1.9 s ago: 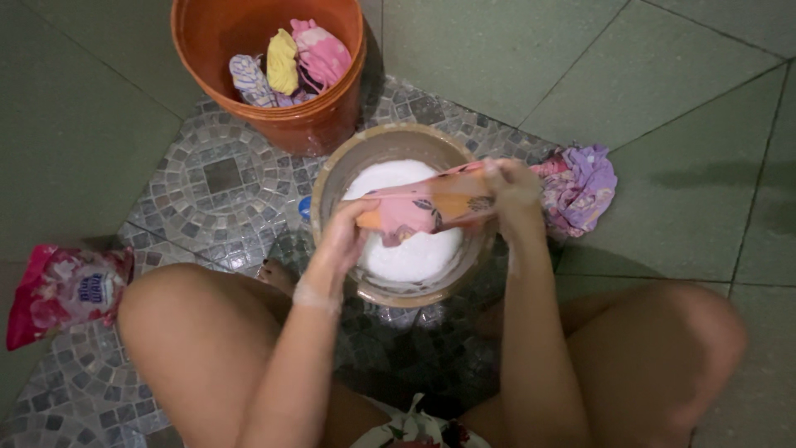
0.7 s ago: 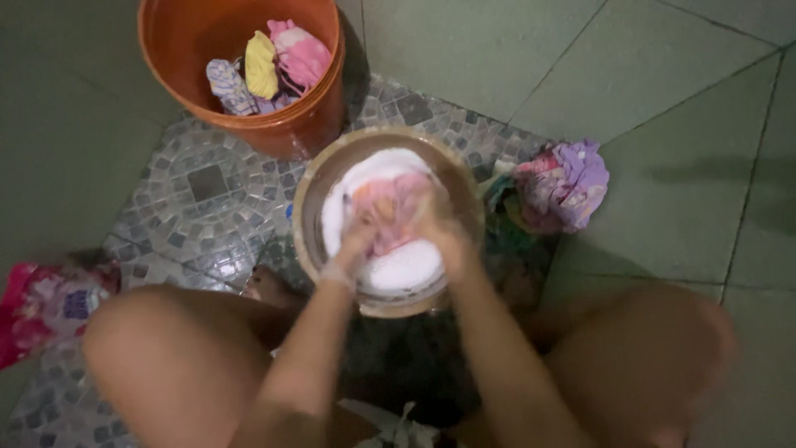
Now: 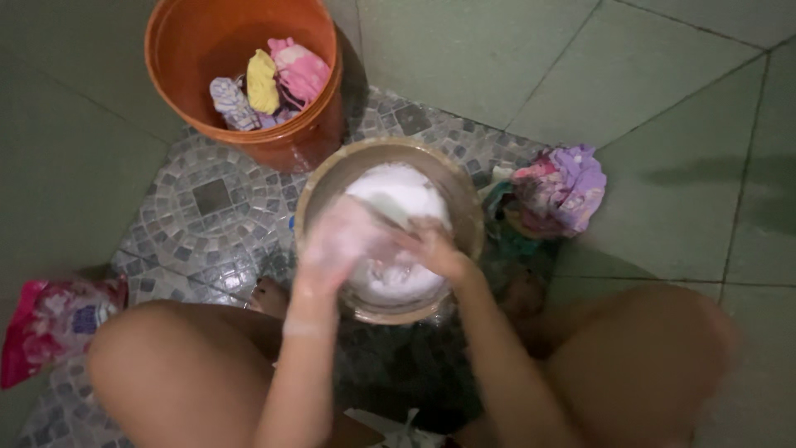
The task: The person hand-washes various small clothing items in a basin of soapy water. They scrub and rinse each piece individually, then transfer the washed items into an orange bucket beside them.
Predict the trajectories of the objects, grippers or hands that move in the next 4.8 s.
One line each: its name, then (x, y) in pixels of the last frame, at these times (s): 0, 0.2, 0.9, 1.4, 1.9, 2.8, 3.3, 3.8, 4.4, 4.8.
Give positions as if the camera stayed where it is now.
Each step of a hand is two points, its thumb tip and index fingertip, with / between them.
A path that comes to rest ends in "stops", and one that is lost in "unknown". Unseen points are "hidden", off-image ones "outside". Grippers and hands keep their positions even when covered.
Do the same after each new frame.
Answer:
pink and orange patterned garment: (363, 234) (362, 224) (389, 230) (398, 217) (388, 221) (391, 225) (352, 212) (398, 226) (364, 219) (405, 220)
left hand: (324, 214)/(350, 207) (321, 212)/(352, 204) (379, 213)/(386, 204) (362, 200)/(386, 196) (354, 205)/(373, 205) (365, 208)/(381, 206) (293, 202)/(312, 188) (378, 199)/(401, 205) (318, 195)/(352, 187) (390, 204)/(401, 206)
right hand: (404, 243)/(403, 220) (355, 240)/(360, 218) (401, 240)/(396, 200) (339, 212)/(347, 215) (412, 205)/(412, 185) (415, 175)/(414, 180) (382, 226)/(390, 204) (416, 165)/(417, 182) (390, 243)/(401, 216) (370, 192)/(379, 194)

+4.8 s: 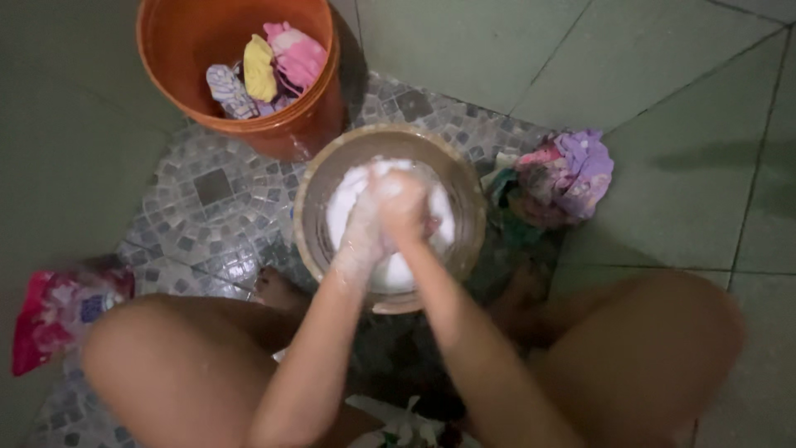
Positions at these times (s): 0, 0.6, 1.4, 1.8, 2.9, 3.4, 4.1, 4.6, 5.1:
pink and orange patterned garment: (404, 214) (399, 213) (393, 214) (349, 204) (401, 225) (358, 206) (388, 219) (346, 215) (395, 243)
left hand: (390, 197)/(401, 200) (354, 198)/(377, 194) (364, 191)/(386, 191) (301, 189)/(321, 176) (368, 204)/(390, 210) (327, 188)/(351, 181) (371, 204)/(387, 211) (277, 206)/(303, 184) (391, 221)/(406, 220)
right hand: (369, 186)/(378, 187) (403, 241)/(409, 199) (411, 186)/(411, 186) (381, 223)/(387, 188) (430, 208)/(422, 190) (347, 228)/(355, 198) (390, 177)/(395, 188) (387, 237)/(389, 218) (402, 192)/(403, 194)

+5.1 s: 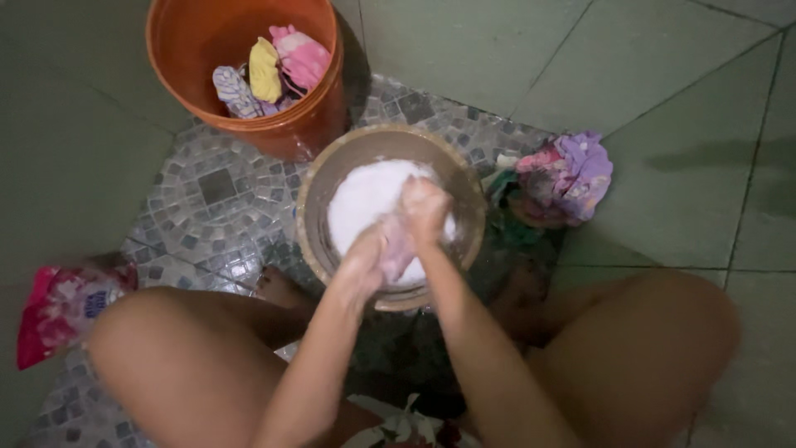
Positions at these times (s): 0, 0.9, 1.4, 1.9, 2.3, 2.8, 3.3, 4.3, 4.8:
pink and orange patterned garment: (397, 243) (375, 231) (380, 237) (356, 184) (371, 212) (401, 212) (337, 209) (357, 213) (396, 196)
left hand: (393, 220)/(408, 219) (365, 205)/(380, 202) (368, 198)/(383, 197) (299, 185)/(351, 168) (365, 205)/(385, 197) (381, 199)/(399, 198) (341, 188)/(356, 184) (319, 199)/(342, 191) (379, 184)/(390, 184)
right hand: (404, 192)/(405, 195) (326, 237)/(333, 234) (385, 205)/(378, 209) (383, 228)/(389, 199) (350, 215)/(356, 213) (409, 205)/(416, 196) (351, 224)/(355, 213) (380, 236)/(378, 214) (400, 179)/(403, 166)

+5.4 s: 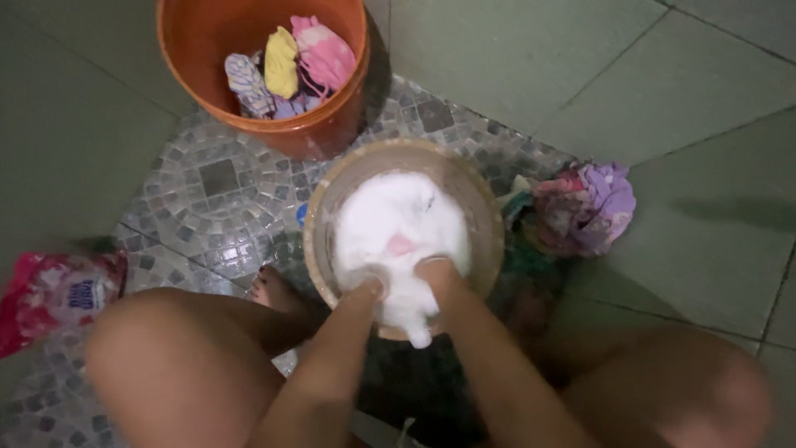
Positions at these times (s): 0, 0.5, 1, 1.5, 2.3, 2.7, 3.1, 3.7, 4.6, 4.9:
pink and orange patterned garment: (399, 246) (370, 191) (383, 221) (394, 178) (354, 157) (256, 85) stops
pale pink underwear: hidden hidden hidden hidden hidden hidden hidden (407, 256) (385, 211) (382, 201)
left hand: (392, 282)/(383, 278) (311, 189)/(334, 190) (350, 225)/(406, 211) (418, 226)/(414, 214) (390, 254)/(365, 228) (377, 263)/(378, 262) (378, 258)/(381, 254) (381, 261)/(405, 238) (360, 178)/(370, 188) (348, 171)/(353, 185)
right hand: (417, 270)/(414, 254) (405, 230)/(405, 188) (374, 223)/(367, 181) (371, 182)/(376, 144) (346, 113)/(345, 118) (382, 176)/(383, 176) (398, 274)/(405, 256) (398, 238)/(398, 240) (403, 244)/(415, 229) (429, 219)/(420, 224)

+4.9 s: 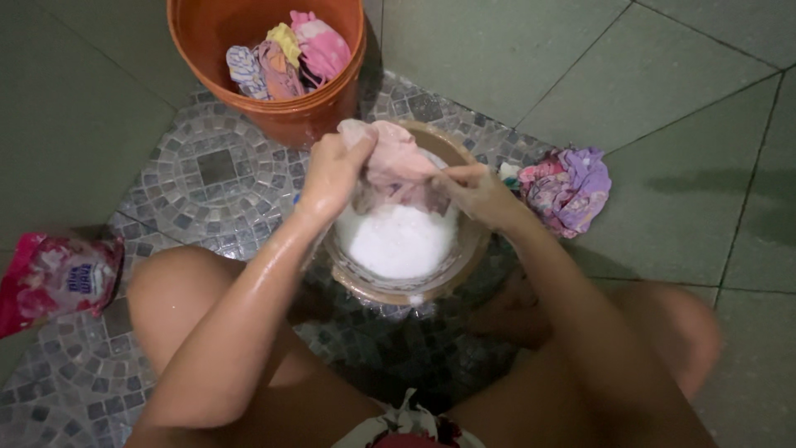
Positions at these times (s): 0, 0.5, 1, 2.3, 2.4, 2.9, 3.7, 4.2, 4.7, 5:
pale pink underwear: (396, 165) (402, 166) (401, 164) (239, 139) (237, 139) (202, 113) (153, 140) (166, 135) (180, 133) (194, 136)
left hand: (370, 134)/(371, 151) (365, 120)/(388, 130) (361, 113)/(387, 100) (195, 97)/(229, 100) (194, 94)/(229, 98) (168, 91)/(202, 93) (84, 95)/(128, 74) (98, 89)/(144, 60) (121, 89)/(166, 67) (136, 92)/(182, 76)
right hand: (436, 183)/(427, 189) (461, 155)/(447, 168) (464, 151)/(448, 163) (394, 197)/(387, 200) (367, 166)/(355, 164) (219, 169)/(228, 138) (329, 194)/(319, 191) (445, 203)/(441, 199) (384, 187)/(376, 181) (401, 201)/(393, 201)

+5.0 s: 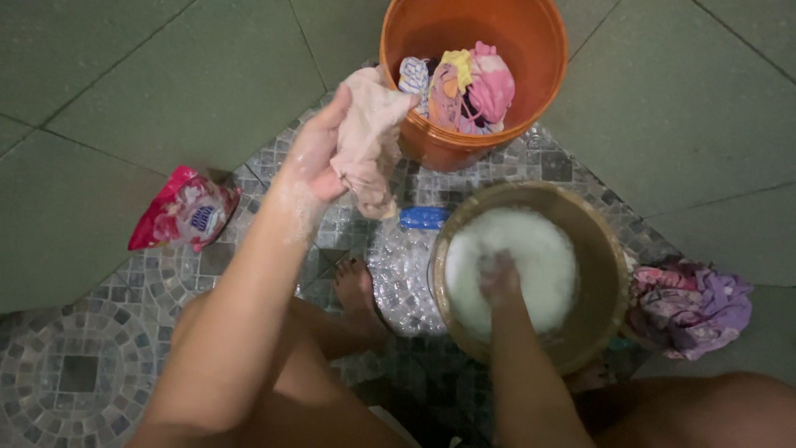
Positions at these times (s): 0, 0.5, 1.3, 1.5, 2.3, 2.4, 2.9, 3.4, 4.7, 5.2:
pale pink underwear: (369, 139) (376, 132) (360, 119) (340, 133) (375, 145) (388, 162) (504, 228) (509, 255) (500, 250) (531, 286)
left hand: (342, 86)/(382, 80) (354, 79)/(394, 77) (332, 81)/(368, 76) (320, 84)/(353, 77) (347, 86)/(374, 106) (362, 101)/(381, 125) (510, 204)/(522, 199) (496, 236)/(503, 240) (496, 248)/(510, 249) (504, 254)/(522, 257)
right hand: (499, 246)/(489, 241) (443, 164)/(439, 138) (349, 190)/(353, 153) (377, 183)/(374, 165) (429, 126)/(419, 129) (445, 130)/(433, 132) (560, 236)/(553, 231) (525, 246)/(533, 229) (486, 250)/(494, 243) (507, 243)/(508, 245)

